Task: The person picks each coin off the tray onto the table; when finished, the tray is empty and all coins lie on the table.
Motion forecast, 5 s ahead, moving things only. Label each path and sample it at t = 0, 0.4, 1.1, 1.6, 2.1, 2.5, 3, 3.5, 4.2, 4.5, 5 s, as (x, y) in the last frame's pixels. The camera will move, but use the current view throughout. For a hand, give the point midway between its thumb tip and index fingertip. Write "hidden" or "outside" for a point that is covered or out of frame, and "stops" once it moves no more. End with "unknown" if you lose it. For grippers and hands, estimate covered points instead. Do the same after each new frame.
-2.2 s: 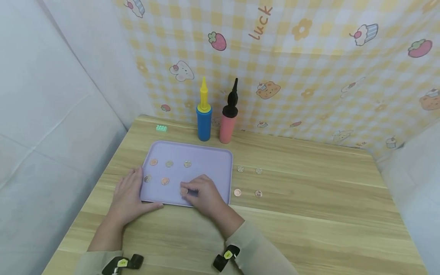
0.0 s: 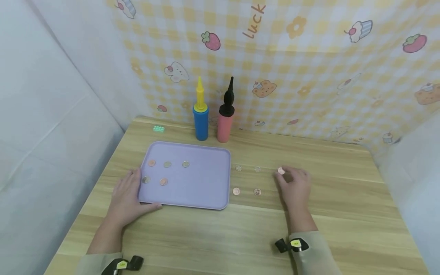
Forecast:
silver coin: (185, 164) (185, 164) (185, 164) (185, 164) (185, 164) (185, 164) (185, 164) (185, 164) (184, 173) stops
right hand: (277, 171) (274, 173) (274, 173) (274, 171) (257, 171) (247, 172) (209, 175) (186, 169) (182, 173) (182, 176) (176, 180)

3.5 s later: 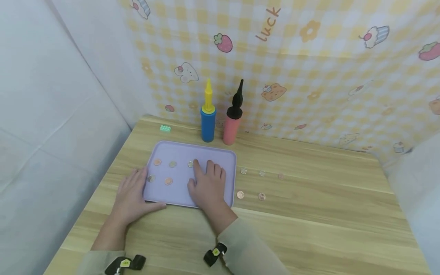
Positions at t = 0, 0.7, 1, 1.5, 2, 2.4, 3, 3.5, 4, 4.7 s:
silver coin: (190, 164) (190, 174) (192, 177) (190, 177) (189, 177) (189, 174) (187, 180) (193, 186) (215, 191) (255, 197)
right hand: (191, 170) (187, 174) (188, 177) (182, 180) (182, 177) (183, 174) (179, 183) (185, 189) (208, 193) (249, 199)

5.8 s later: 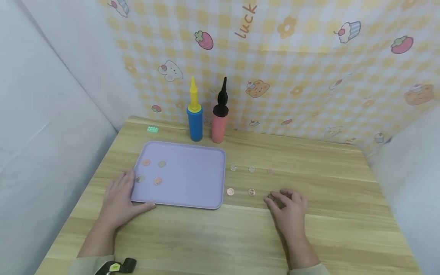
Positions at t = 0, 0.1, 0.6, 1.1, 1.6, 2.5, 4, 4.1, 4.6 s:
right hand: (267, 200) (267, 200) (267, 198) (263, 196) (232, 198) (190, 192) (155, 188) (156, 189) (152, 192)

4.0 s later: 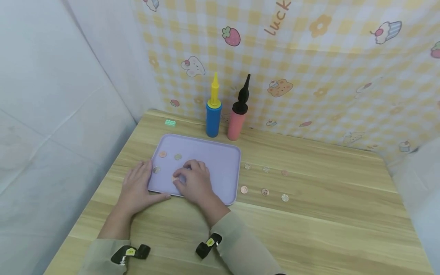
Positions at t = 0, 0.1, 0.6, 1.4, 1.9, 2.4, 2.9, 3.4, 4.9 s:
copper coin: (175, 179) (176, 180) (176, 180) (175, 180) (175, 183) (179, 183) (192, 185) (212, 184) (293, 174)
right hand: (171, 180) (171, 182) (168, 185) (168, 180) (167, 186) (171, 188) (185, 188) (205, 186) (288, 173)

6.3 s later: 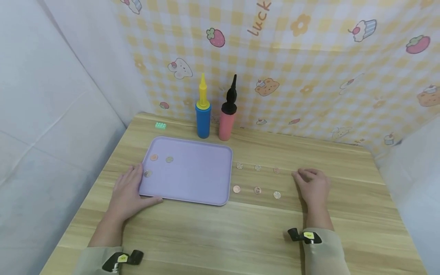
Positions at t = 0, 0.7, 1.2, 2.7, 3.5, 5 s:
silver coin: (169, 160) (169, 160) (169, 160) (175, 168) (172, 176) (169, 171)
right hand: (296, 173) (295, 166) (230, 168) (168, 173) (168, 176) (163, 170)

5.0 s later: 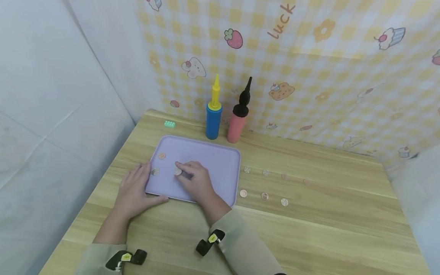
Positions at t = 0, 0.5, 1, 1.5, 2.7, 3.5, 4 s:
silver coin: (177, 172) (174, 176) (174, 179) (175, 184) (168, 183) (173, 183) (173, 180)
right hand: (171, 170) (170, 179) (170, 182) (171, 185) (166, 186) (167, 185) (165, 182)

